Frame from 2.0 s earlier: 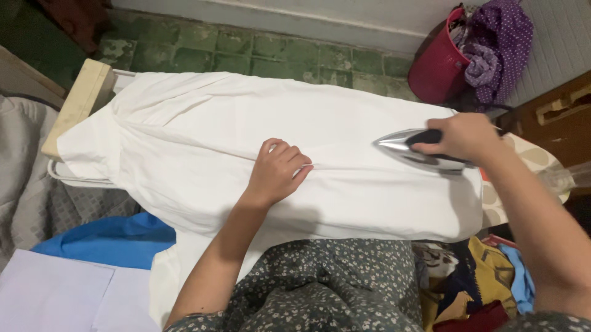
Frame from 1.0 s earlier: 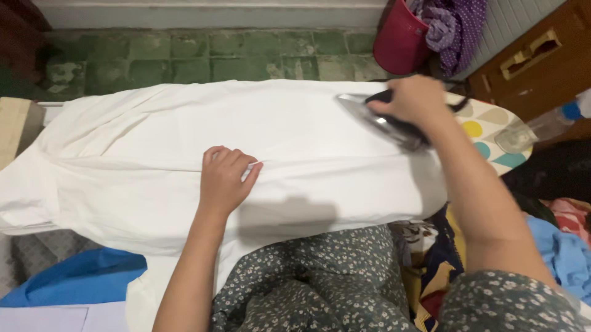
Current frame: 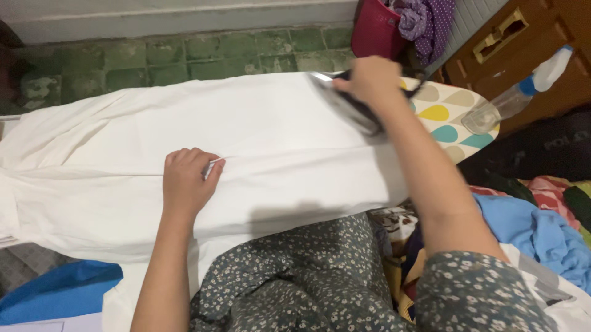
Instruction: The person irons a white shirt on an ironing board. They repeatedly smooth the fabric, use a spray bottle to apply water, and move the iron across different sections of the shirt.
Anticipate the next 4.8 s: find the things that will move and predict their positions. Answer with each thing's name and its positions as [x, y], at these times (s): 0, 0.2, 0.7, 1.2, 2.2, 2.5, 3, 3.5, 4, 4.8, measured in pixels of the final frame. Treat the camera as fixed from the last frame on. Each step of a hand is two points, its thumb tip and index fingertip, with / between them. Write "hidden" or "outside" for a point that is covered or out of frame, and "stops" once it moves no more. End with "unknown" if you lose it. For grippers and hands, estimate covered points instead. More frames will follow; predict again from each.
black and silver iron: [356, 101] [408, 99] [426, 100] [426, 90] stops
white shirt: [203, 171] [203, 171] [204, 170] [200, 160] [212, 168] [217, 163] [212, 162] [218, 173] [227, 173] [207, 169]
left hand: [222, 162]/[216, 162] [223, 163]/[217, 163] [224, 161]/[218, 162] [221, 155]/[216, 156] [35, 164]/[41, 162] [30, 160]/[37, 161] [29, 161]/[35, 160] [15, 175]/[13, 168] [1, 161]/outside [7, 161]/[6, 160]
right hand: [335, 87]/[358, 78] [390, 75]/[419, 74] [412, 73]/[445, 64] [410, 135]/[420, 136] [414, 120]/[410, 113] [422, 117]/[415, 108] [418, 117]/[418, 110] [421, 107]/[422, 102] [420, 98]/[425, 91] [423, 88]/[424, 83]

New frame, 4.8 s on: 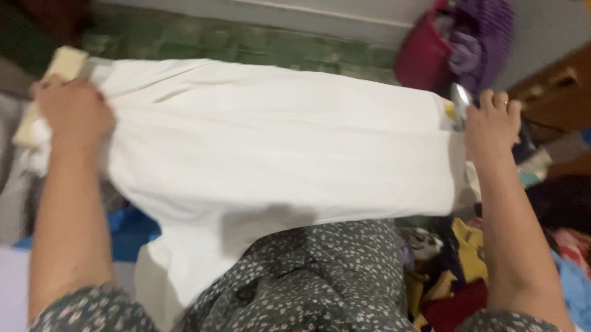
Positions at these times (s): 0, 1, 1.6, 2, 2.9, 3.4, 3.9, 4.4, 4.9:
black and silver iron: [485, 120] [402, 140] [411, 141] [380, 136] [381, 128] [448, 138] [368, 128] [293, 122] [235, 119]
left hand: [93, 105]/[92, 105] [311, 148]/[317, 139] [307, 145]/[312, 132] [301, 134]/[303, 122] [304, 135]/[304, 122] [304, 135]/[305, 122] [276, 123]/[278, 113] [114, 133]/[102, 123] [87, 137]/[68, 126]
right hand: [479, 120]/[480, 115] [391, 146]/[412, 123] [397, 149]/[410, 122] [361, 143]/[382, 125] [367, 136]/[386, 117] [434, 145]/[456, 127] [362, 131]/[383, 112] [286, 121]/[305, 100] [230, 121]/[251, 97]

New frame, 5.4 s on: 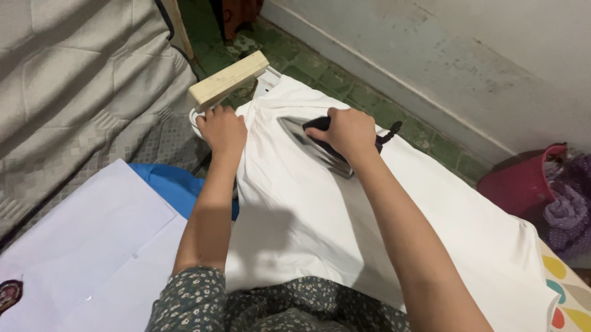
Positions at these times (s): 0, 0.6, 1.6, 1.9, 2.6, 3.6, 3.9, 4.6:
black and silver iron: [323, 143] [386, 191] [295, 139] [292, 135] [364, 183] [333, 192] [295, 155] [298, 138]
left hand: [244, 117]/[229, 114] [234, 103]/[228, 106] stops
right hand: [307, 135]/[334, 128] [371, 181]/[400, 175] [281, 129]/[308, 120] [280, 125]/[307, 117] [350, 172]/[382, 169] [322, 187]/[352, 178] [282, 145]/[311, 137] [281, 131]/[310, 124]

